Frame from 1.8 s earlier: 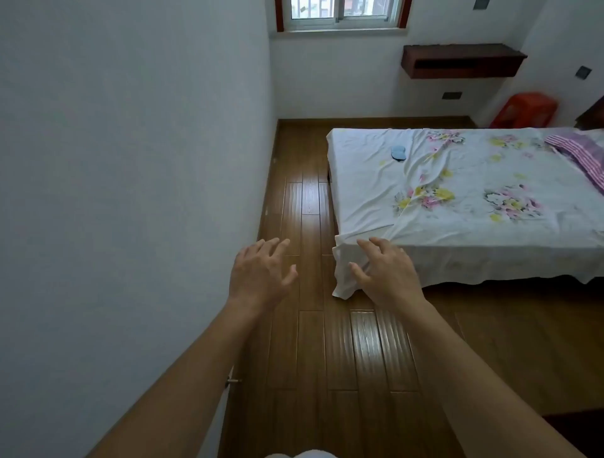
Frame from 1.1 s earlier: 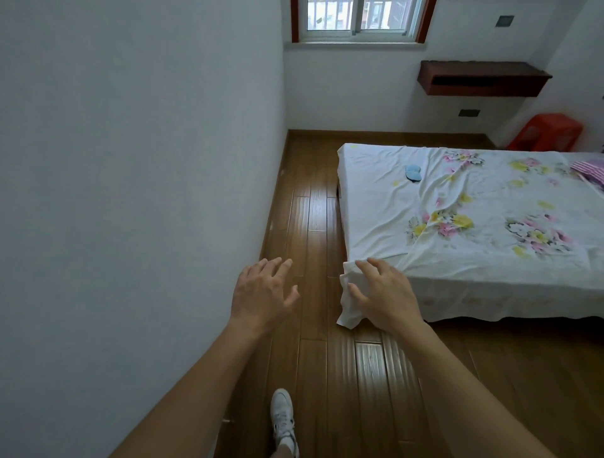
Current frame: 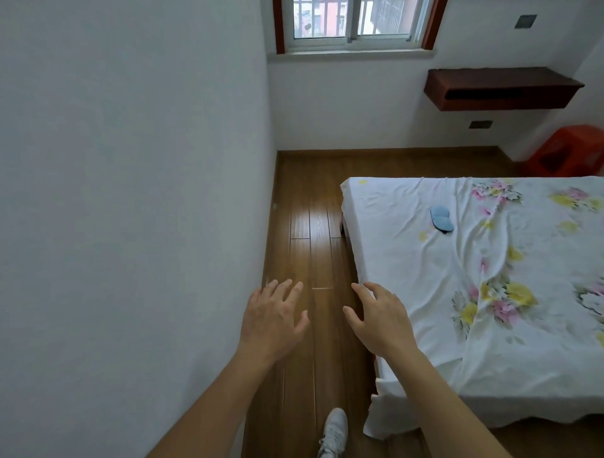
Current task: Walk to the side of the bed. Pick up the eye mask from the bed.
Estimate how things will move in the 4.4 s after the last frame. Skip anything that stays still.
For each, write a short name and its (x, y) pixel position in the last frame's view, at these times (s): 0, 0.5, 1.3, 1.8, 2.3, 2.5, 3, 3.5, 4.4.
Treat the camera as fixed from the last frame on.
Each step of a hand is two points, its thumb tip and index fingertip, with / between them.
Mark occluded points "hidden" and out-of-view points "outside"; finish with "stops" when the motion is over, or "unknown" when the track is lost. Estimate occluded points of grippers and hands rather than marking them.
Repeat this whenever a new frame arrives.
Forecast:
left hand: (307, 310)/(300, 282) (322, 217)/(315, 202) (330, 139)/(331, 132) (362, 124)/(365, 118) (407, 124)/(415, 121) (413, 132)/(424, 130) (426, 152)/(440, 153) (423, 201)/(438, 203) (438, 216)/(444, 217)
right hand: (344, 307)/(354, 286) (346, 219)/(351, 207) (346, 147)/(355, 145) (370, 134)/(380, 133) (416, 135)/(428, 136) (425, 141)/(439, 145) (438, 160)/(452, 165) (431, 212)/(442, 215) (426, 228)/(443, 228)

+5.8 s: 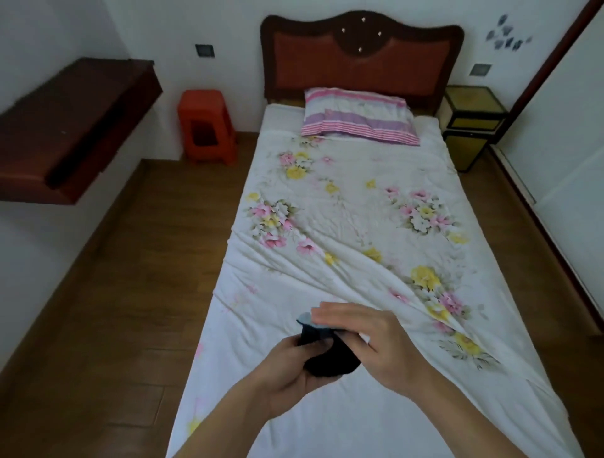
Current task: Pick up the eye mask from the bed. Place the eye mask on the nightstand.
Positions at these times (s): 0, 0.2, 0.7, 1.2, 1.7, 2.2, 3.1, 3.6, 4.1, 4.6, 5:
light blue eye mask: (328, 345) (307, 335) (294, 321) (294, 297) (318, 329) (340, 357) outside hidden hidden outside outside
left hand: (328, 347)/(338, 343) (309, 346)/(331, 335) (302, 331)/(312, 321) (298, 304)/(297, 288) (326, 335)/(324, 322) (349, 362)/(344, 345) outside unknown
right hand: (343, 329)/(315, 317) (327, 351)/(306, 348) (319, 359)/(301, 328) (346, 307)/(350, 266) (365, 343)/(352, 340) (373, 373)/(367, 369) outside unknown

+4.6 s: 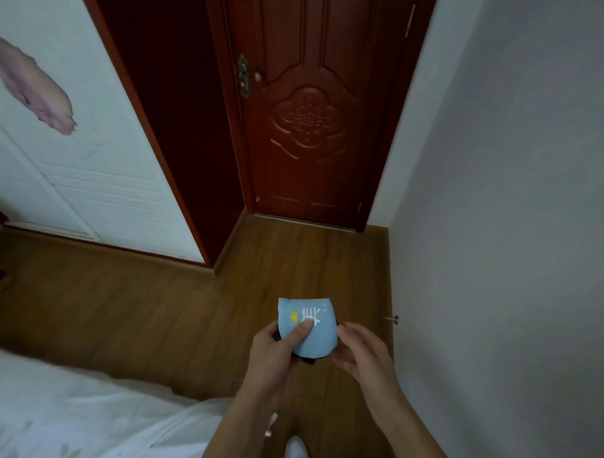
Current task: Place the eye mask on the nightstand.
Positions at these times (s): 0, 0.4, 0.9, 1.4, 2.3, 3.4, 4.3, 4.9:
light blue eye mask: (308, 328) (272, 249) (232, 190) (157, 200) outside outside outside outside
left hand: (312, 327)/(308, 323) (276, 244)/(272, 249) (236, 183)/(233, 192) (159, 191)/(158, 200) outside outside outside outside
right hand: (336, 335)/(331, 329) (293, 244)/(294, 247) (249, 183)/(249, 184) (172, 190)/(172, 197) outside outside outside outside

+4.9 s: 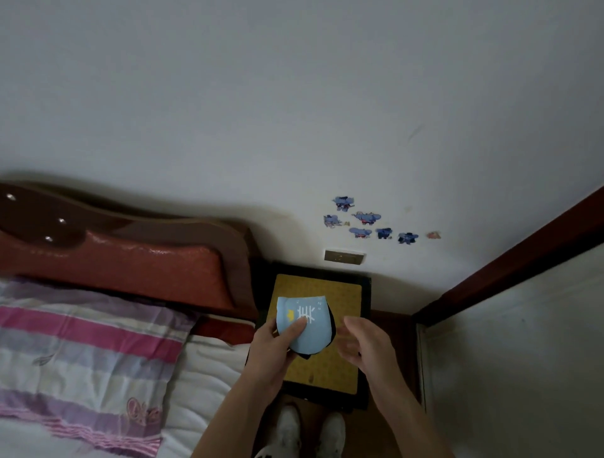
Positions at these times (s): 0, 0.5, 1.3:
left hand: (306, 325)/(304, 319) (305, 332)/(302, 330) (306, 373)/(306, 345)
right hand: (344, 323)/(339, 324) (332, 336)/(334, 334) (319, 373)/(325, 345)

